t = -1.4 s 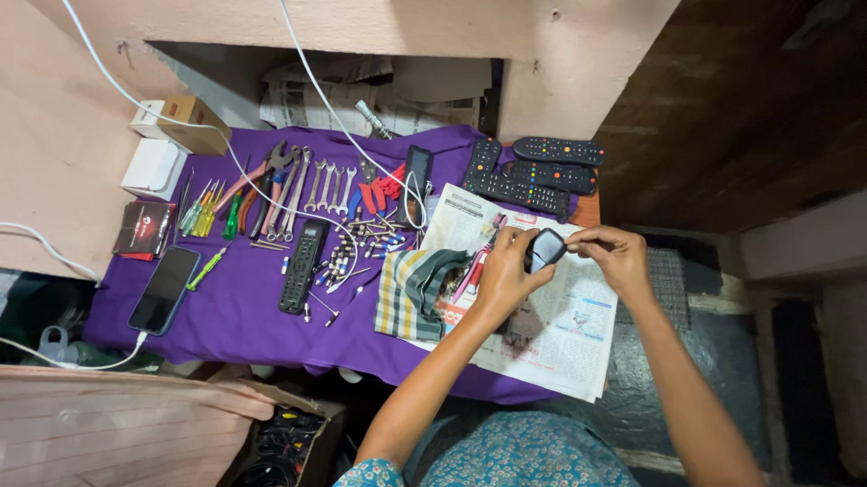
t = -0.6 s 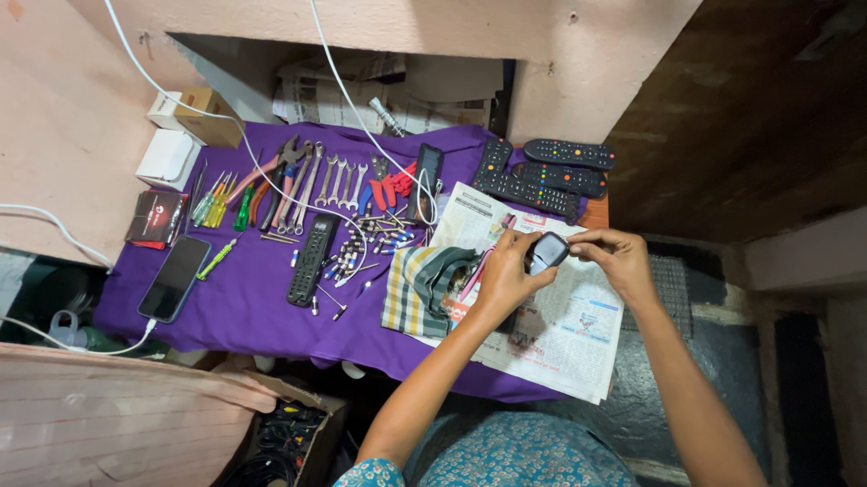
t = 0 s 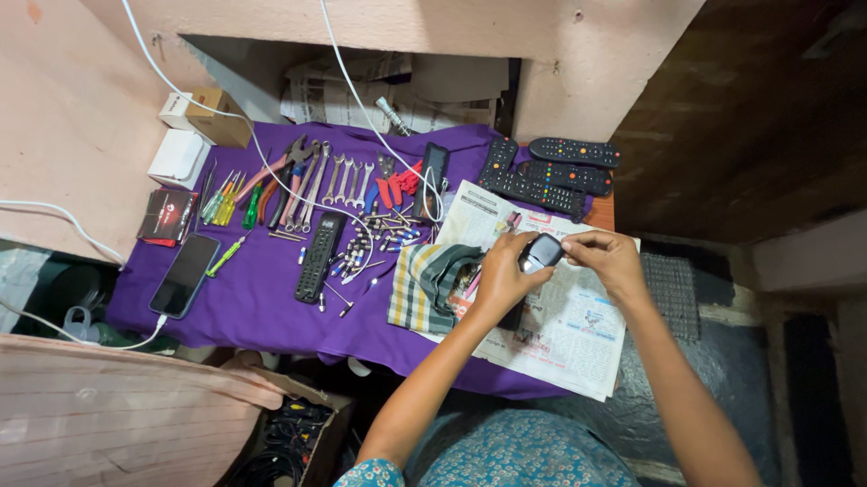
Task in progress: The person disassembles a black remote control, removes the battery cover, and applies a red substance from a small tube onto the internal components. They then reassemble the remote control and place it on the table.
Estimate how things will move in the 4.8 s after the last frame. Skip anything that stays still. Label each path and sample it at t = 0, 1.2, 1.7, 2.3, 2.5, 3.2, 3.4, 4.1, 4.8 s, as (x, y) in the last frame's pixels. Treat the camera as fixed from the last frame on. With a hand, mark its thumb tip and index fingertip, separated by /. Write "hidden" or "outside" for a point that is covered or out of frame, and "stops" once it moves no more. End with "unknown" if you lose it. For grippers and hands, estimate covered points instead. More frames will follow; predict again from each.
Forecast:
black remote-like handset with open back: (540, 253) (508, 257) (494, 257) (493, 256) (500, 249) (503, 238) stops
small thin metal screwdriver bit: (565, 248) (533, 242) (532, 250) (527, 248) (525, 249) (528, 263) stops
left hand: (549, 271)/(535, 234) (518, 270)/(505, 235) (490, 257)/(481, 233) (485, 255)/(478, 238) (491, 251)/(485, 233) (492, 239)/(485, 222) stops
right hand: (567, 245)/(565, 240) (538, 239)/(535, 235) (534, 260)/(534, 252) (528, 252)/(530, 251) (532, 248)/(528, 245) (529, 268)/(526, 262) stops

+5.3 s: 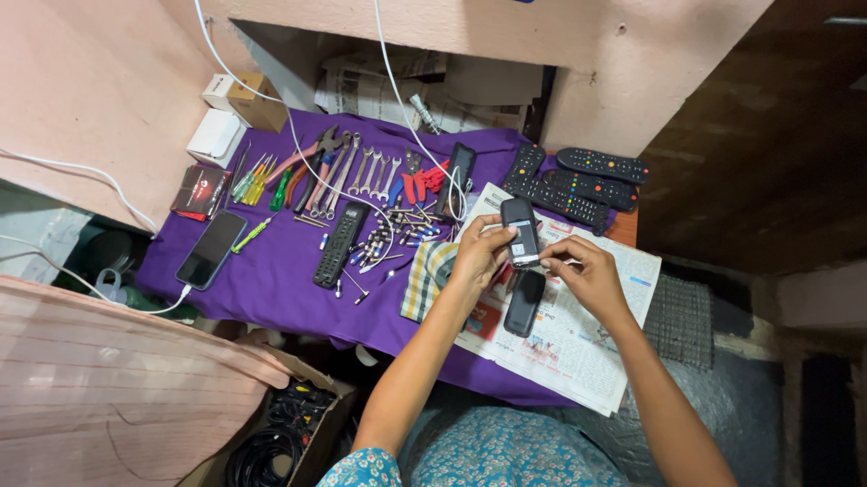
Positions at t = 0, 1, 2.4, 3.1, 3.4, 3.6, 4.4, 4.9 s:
black remote-like handset with open back: (520, 231) (523, 230) (516, 233) (500, 236) (503, 238) (506, 237) (526, 248) (525, 249)
small thin metal screwdriver bit: (543, 258) (546, 258) (544, 249) (533, 256) (533, 254) (544, 245) (547, 219) (546, 218)
left hand: (511, 230)/(504, 218) (512, 228)/(505, 216) (507, 231)/(500, 220) (492, 235)/(481, 223) (494, 237)/(486, 224) (498, 236)/(490, 223) (518, 247)/(512, 231) (518, 248)/(513, 231)
right hand: (546, 264)/(543, 258) (547, 260)/(546, 257) (549, 257)/(545, 250) (532, 256)/(535, 252) (533, 258)/(539, 254) (551, 248)/(549, 248) (554, 230)/(546, 214) (558, 228)/(547, 212)

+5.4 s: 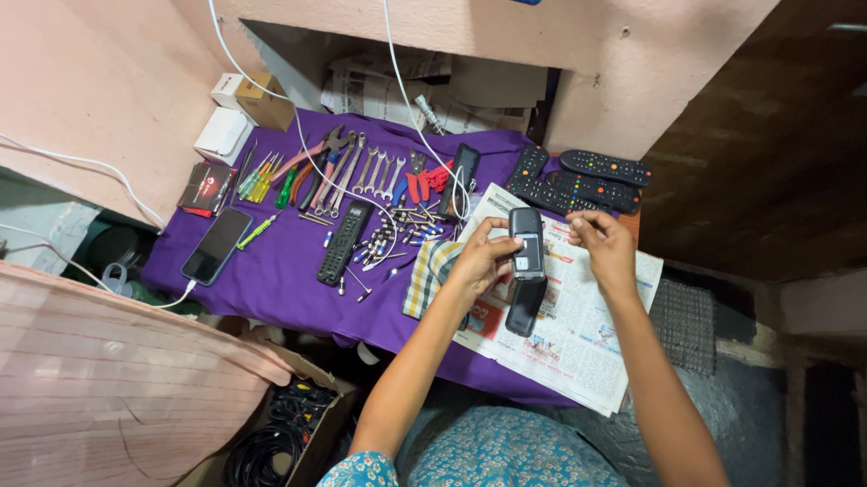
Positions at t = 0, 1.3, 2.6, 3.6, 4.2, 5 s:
black remote-like handset with open back: (527, 243) (526, 216) (529, 209) (530, 208) (525, 216) (501, 225)
small thin metal screwdriver bit: (568, 221) (565, 238) (550, 237) (552, 236) (566, 243) (530, 278)
left hand: (519, 241)/(512, 227) (515, 211)/(504, 206) (523, 208)/(509, 204) (525, 208)/(510, 205) (518, 213)/(505, 210) (493, 225)/(480, 220)
right hand: (575, 219)/(569, 215) (576, 244)/(571, 235) (557, 244)/(552, 231) (561, 243)/(554, 230) (569, 245)/(568, 237) (531, 282)/(531, 279)

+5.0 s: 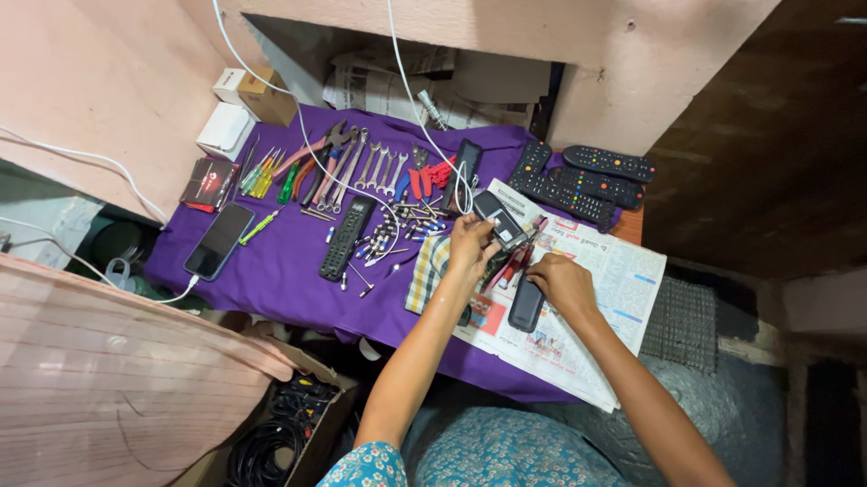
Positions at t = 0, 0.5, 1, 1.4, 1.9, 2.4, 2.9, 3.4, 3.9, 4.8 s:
black remote-like handset with open back: (500, 221) (503, 220) (518, 215) (522, 213) (523, 213) (525, 213) (527, 211) stops
small thin metal screwdriver bit: (528, 273) (533, 260) (536, 240) (540, 238) (541, 238) (544, 237) (545, 240) (546, 241) (546, 241) (555, 241)
left hand: (492, 221)/(479, 216) (497, 219)/(484, 214) (511, 213)/(499, 209) (516, 210)/(504, 207) (515, 210)/(504, 207) (518, 210)/(506, 207) (519, 209)/(508, 207) (519, 209)/(507, 206) (520, 209)/(509, 207) (528, 212)/(513, 207)
right hand: (529, 277)/(530, 274) (536, 261)/(537, 259) (540, 247)/(540, 237) (546, 244)/(545, 236) (547, 245)/(545, 232) (551, 245)/(547, 231) (554, 249)/(548, 235) (558, 249)/(551, 236) (556, 252)/(548, 241) (555, 247)/(558, 233)

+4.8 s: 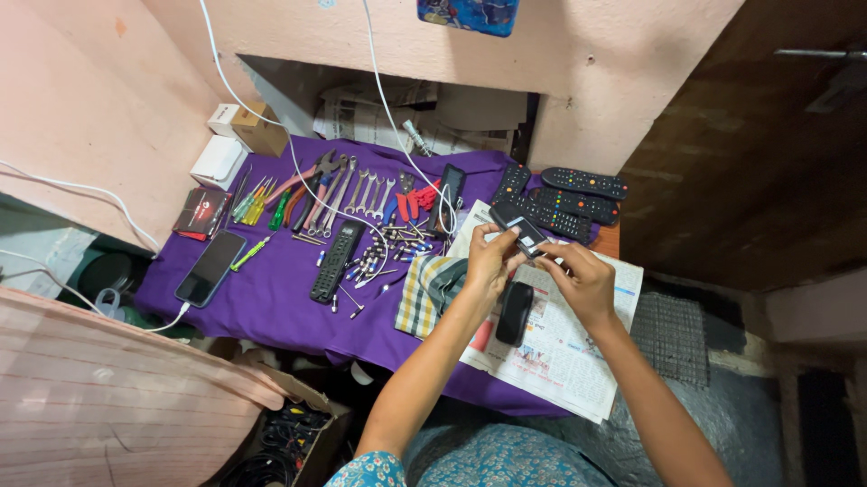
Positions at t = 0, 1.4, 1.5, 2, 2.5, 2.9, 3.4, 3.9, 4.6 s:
black remote-like handset with open back: (519, 229) (553, 256) (552, 259) (559, 264) stops
small thin metal screwdriver bit: (539, 256) (562, 216) (559, 218) (558, 227) (565, 229) stops
left hand: (515, 231)/(500, 227) (545, 260)/(536, 246) (545, 263)/(538, 248) (552, 267)/(545, 249) (560, 271)/(553, 251) stops
right hand: (540, 262)/(542, 248) (567, 210)/(566, 205) (564, 216)/(562, 211) (564, 227)/(561, 219) (572, 233)/(568, 222) stops

